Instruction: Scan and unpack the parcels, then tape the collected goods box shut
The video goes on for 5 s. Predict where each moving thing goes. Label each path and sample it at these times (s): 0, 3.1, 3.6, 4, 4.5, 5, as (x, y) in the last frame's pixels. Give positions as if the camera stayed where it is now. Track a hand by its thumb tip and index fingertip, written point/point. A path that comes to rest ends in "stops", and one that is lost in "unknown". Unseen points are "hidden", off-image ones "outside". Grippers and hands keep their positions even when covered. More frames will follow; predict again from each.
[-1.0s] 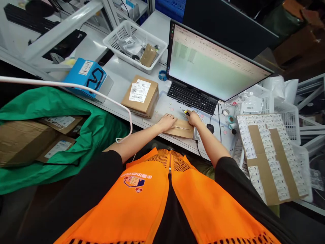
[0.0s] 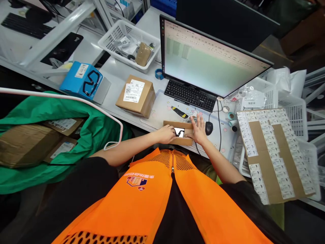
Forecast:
white safety glasses box: (179, 132) (172, 135) (168, 130) (169, 129) (170, 128) (163, 121)
left hand: (175, 140)/(174, 142) (195, 130)/(192, 125) unknown

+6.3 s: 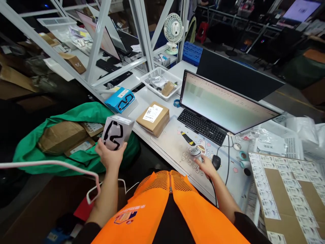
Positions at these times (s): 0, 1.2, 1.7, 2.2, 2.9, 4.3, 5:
white safety glasses box: (117, 133) (132, 111) stops
grey barcode scanner: (196, 153) (196, 156) (195, 161) (196, 156) (192, 151) (202, 151) (202, 151)
brown cardboard parcel with label: (153, 117) (153, 117) (154, 118) (159, 130) (173, 150) (168, 143) (169, 143)
left hand: (127, 143)/(102, 137) (137, 116)/(130, 110) (158, 131)/(142, 114) (156, 150)/(146, 127) (167, 168)/(166, 147) (161, 139)/(158, 135) (163, 138)/(160, 134)
right hand: (194, 158)/(197, 160) (195, 158)/(201, 155) (203, 138)/(207, 134) (196, 162)/(201, 156) (192, 159)/(194, 158) (208, 139)/(213, 136) (198, 141)/(199, 139)

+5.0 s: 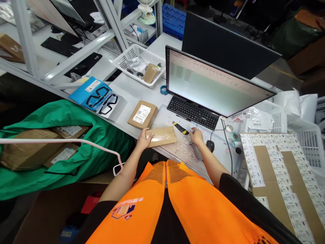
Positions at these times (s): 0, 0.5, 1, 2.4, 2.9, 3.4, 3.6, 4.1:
black and yellow utility knife: (181, 129) (178, 125) (182, 138) (191, 156) (190, 151) (190, 155) (190, 157) (189, 163)
brown cardboard parcel with label: (161, 136) (161, 138) (163, 139) (171, 151) stops
left hand: (152, 134)/(149, 129) (154, 135)/(152, 130) (151, 132)/(151, 131) (166, 144)/(161, 139) (161, 142)/(160, 140) stops
right hand: (190, 130)/(191, 127) (179, 128)/(178, 125) (180, 138)/(179, 140) (188, 156)/(188, 149) (187, 151)/(187, 145) unknown

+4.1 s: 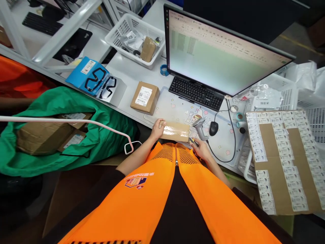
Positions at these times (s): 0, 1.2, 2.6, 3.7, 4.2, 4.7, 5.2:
black and yellow utility knife: (193, 142) (196, 132) (175, 116) stops
clear plastic packing wrap: hidden hidden hidden (174, 132) (174, 132) (176, 132) (191, 127)
left hand: (165, 124)/(165, 122) (164, 135)/(160, 127) (171, 129)/(173, 126) (159, 151)/(161, 153) (162, 136)/(168, 137) (153, 139)/(159, 136) (153, 138)/(158, 136)
right hand: (192, 143)/(191, 140) (198, 138)/(193, 136) (179, 129)/(181, 124) (181, 115)/(186, 120) (178, 135)/(174, 134) (184, 135)/(183, 131) (197, 131)/(192, 127)

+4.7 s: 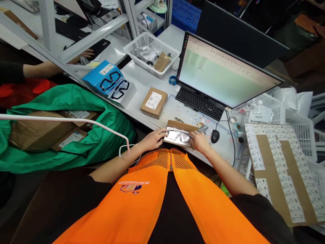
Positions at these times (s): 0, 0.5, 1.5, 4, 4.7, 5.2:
white safety glasses box: (178, 137) (178, 137) (178, 137) (182, 126) (179, 124) (180, 124)
clear plastic packing wrap: (180, 136) (197, 132) hidden hidden hidden hidden
left hand: (162, 139)/(167, 138) (162, 138)/(166, 138) (163, 137)/(169, 136) (179, 131)/(181, 115) (177, 129)/(175, 115) (172, 131)/(172, 116)
right hand: (190, 138)/(188, 135) (204, 134)/(199, 131) (223, 170)/(222, 169) unknown

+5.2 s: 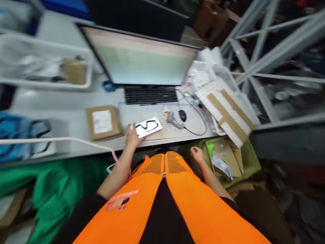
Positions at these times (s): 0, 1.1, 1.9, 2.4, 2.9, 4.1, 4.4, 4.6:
grey barcode scanner: (174, 120) (174, 119) (173, 100) (168, 105) (166, 115) (167, 117) stops
white safety glasses box: (148, 127) (143, 129) (147, 133) (100, 146) (56, 138) (8, 135) stops
left hand: (145, 138)/(135, 124) (135, 140)/(143, 140) (139, 147)/(135, 134) (93, 163)/(79, 156) (76, 146)/(37, 152) (81, 135)/(55, 134) (121, 128)/(92, 126) (122, 129)/(91, 126)

